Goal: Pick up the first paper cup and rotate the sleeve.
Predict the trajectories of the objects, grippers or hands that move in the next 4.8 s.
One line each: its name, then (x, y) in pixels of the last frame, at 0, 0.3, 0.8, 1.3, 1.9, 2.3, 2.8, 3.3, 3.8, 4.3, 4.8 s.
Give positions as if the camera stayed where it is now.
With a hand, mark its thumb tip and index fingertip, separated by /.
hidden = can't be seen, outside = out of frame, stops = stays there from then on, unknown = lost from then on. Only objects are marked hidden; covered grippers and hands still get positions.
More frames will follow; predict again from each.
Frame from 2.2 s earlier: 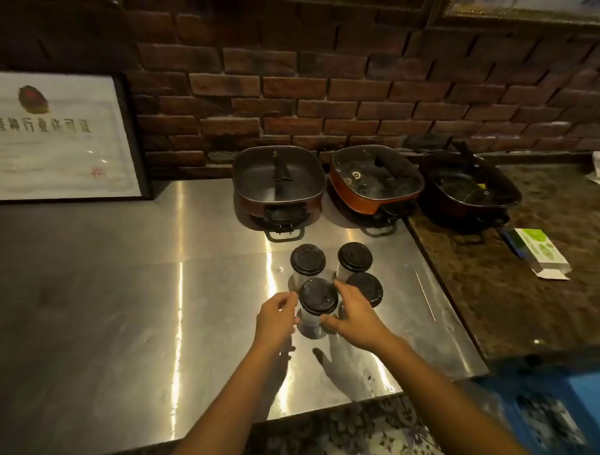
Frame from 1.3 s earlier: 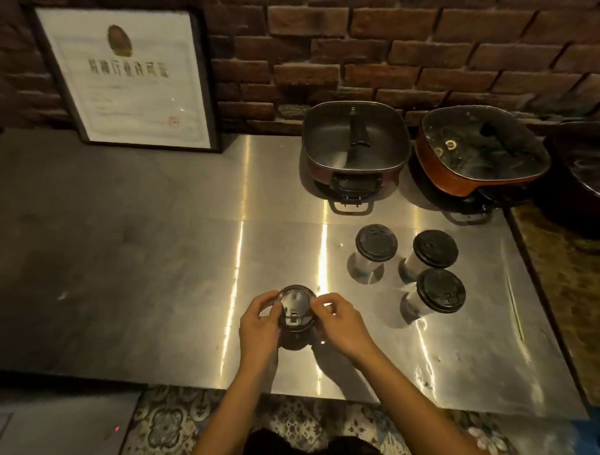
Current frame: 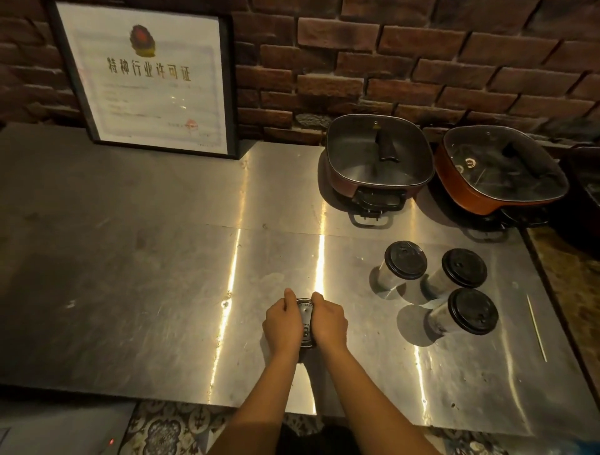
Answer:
white paper cup with black lid: (306, 324) (306, 324) (301, 336) (303, 329) (303, 330) (289, 336) (286, 336) (299, 323) (312, 319) (311, 316) (317, 315)
left hand: (285, 289)/(303, 305) (284, 288)/(304, 304) (329, 299)/(315, 302) (285, 290)/(299, 307) (286, 301)/(302, 312) (267, 294)/(283, 297) (272, 299)/(290, 308) (273, 309)/(283, 318) (271, 285)/(287, 297) (278, 290)/(286, 290) (282, 299)/(291, 288)
right hand: (318, 296)/(303, 311) (320, 299)/(305, 313) (328, 314)/(312, 320) (316, 290)/(299, 311) (319, 296)/(302, 311) (280, 320)/(281, 298) (273, 336)/(273, 316) (305, 310)/(308, 293) (343, 294)/(329, 287) (343, 291)/(332, 283) (354, 292)/(343, 274)

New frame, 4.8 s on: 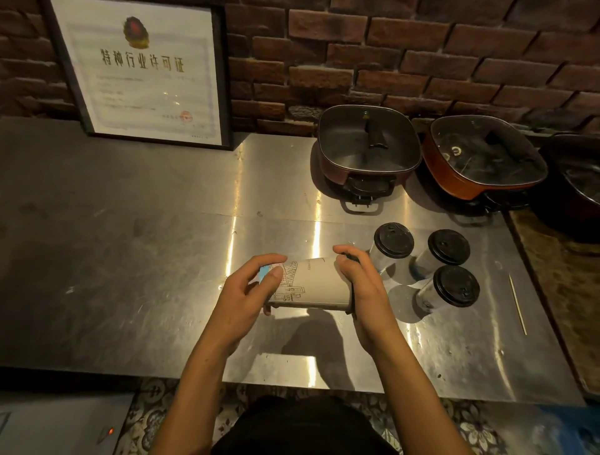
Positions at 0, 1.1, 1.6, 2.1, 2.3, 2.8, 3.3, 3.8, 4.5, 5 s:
white paper cup with black lid: (308, 283) (312, 286) (320, 287) (324, 291) (326, 288) (326, 287) (372, 287) (335, 290) (205, 271) (180, 259)
left hand: (276, 270)/(285, 260) (285, 275)/(283, 261) (278, 264)/(289, 265) (301, 289)/(300, 271) (291, 267)/(298, 264) (297, 269)/(297, 257) (418, 303)/(404, 256) (330, 313)/(325, 280) (159, 260)/(177, 253) (143, 255)/(148, 253)
right hand: (343, 259)/(332, 246) (345, 269)/(340, 252) (347, 275)/(348, 249) (353, 280)/(353, 252) (355, 276)/(358, 251) (363, 273)/(358, 254) (376, 282)/(354, 283) (375, 277)/(372, 260) (186, 273)/(209, 244) (175, 250)/(168, 246)

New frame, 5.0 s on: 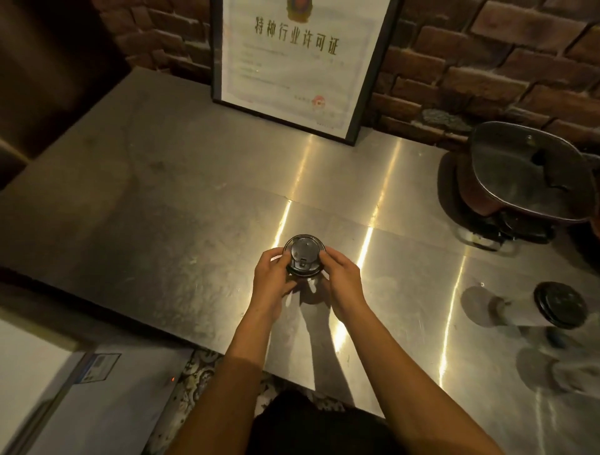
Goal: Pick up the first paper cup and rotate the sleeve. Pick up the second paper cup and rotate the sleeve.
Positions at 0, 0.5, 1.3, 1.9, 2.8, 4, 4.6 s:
white paper cup with black lid: (305, 258) (303, 257) (290, 255) stops
white paper cup with black lid: (578, 376) (578, 376) (578, 376) (572, 362) (469, 348) (473, 355) (470, 350)
left hand: (288, 253)/(289, 250) (285, 251)/(285, 247) (444, 256)/(449, 252) outside (511, 339)/(503, 337) (540, 325)/(532, 352) (523, 321)/(510, 337)
right hand: (321, 256)/(315, 250) (319, 255)/(313, 250) (550, 312)/(545, 299) outside (550, 358)/(540, 346) (553, 345)/(524, 348) (555, 339)/(525, 339)

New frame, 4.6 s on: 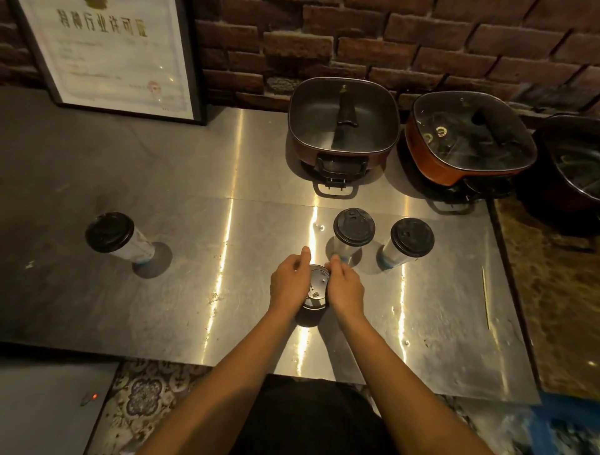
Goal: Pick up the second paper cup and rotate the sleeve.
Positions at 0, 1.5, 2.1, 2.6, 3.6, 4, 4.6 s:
white paper cup with black lid: (316, 290) (288, 290) (295, 281) (302, 262) (296, 253) (299, 250) (302, 248)
left hand: (306, 247)/(311, 265) (274, 255)/(292, 263) (266, 266)/(274, 267) (261, 239)/(274, 239) (264, 234)/(268, 226) (267, 234)/(269, 223) (268, 229)/(276, 222)
right hand: (339, 257)/(325, 265) (277, 292)/(281, 274) (309, 254)/(306, 251) (340, 236)/(331, 229) (336, 232)/(334, 219) (345, 230)/(342, 214) (345, 226)/(342, 213)

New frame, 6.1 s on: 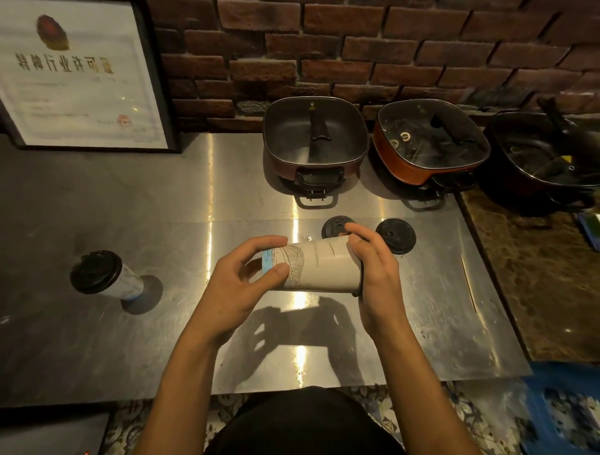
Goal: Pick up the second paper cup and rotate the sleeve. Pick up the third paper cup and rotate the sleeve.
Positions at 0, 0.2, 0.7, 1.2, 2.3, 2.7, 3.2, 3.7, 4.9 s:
white paper cup with black lid: (313, 265) (313, 265) (324, 267) (372, 285) (291, 276) (184, 260) (155, 266) (150, 268) (164, 271)
left hand: (283, 265)/(285, 244) (280, 254)/(283, 240) (297, 262)/(294, 243) (389, 289)/(399, 273) (295, 315)/(271, 276) (146, 258)/(175, 253) (136, 269)/(142, 258) (140, 279)/(139, 268) (307, 238)/(310, 238)
right hand: (350, 238)/(343, 225) (352, 239)/(346, 223) (367, 247)/(361, 229) (369, 280)/(347, 274) (287, 274)/(305, 234) (177, 288)/(176, 223) (161, 251)/(158, 243) (149, 255)/(136, 253) (342, 233)/(350, 213)

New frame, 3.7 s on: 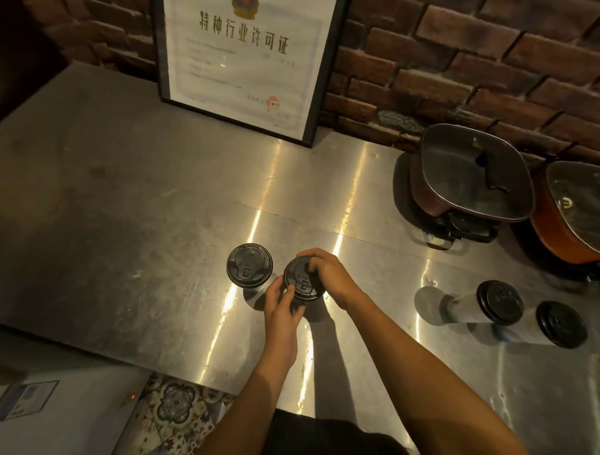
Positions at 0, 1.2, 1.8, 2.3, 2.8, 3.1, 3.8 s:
white paper cup with black lid: (487, 305) (487, 305) (488, 311) (461, 355) (461, 356) (455, 354) (454, 354)
left hand: (291, 287)/(288, 274) (487, 307)/(483, 304) (499, 306)/(481, 289) (460, 358)/(465, 349) (473, 323)/(471, 333) (469, 319)/(476, 338) (469, 321)/(481, 341)
right hand: (312, 269)/(295, 260) (524, 312)/(535, 291) (517, 313)/(522, 297) (493, 355)/(492, 342) (502, 334)/(485, 332) (490, 327)/(469, 337) (481, 331)/(471, 338)

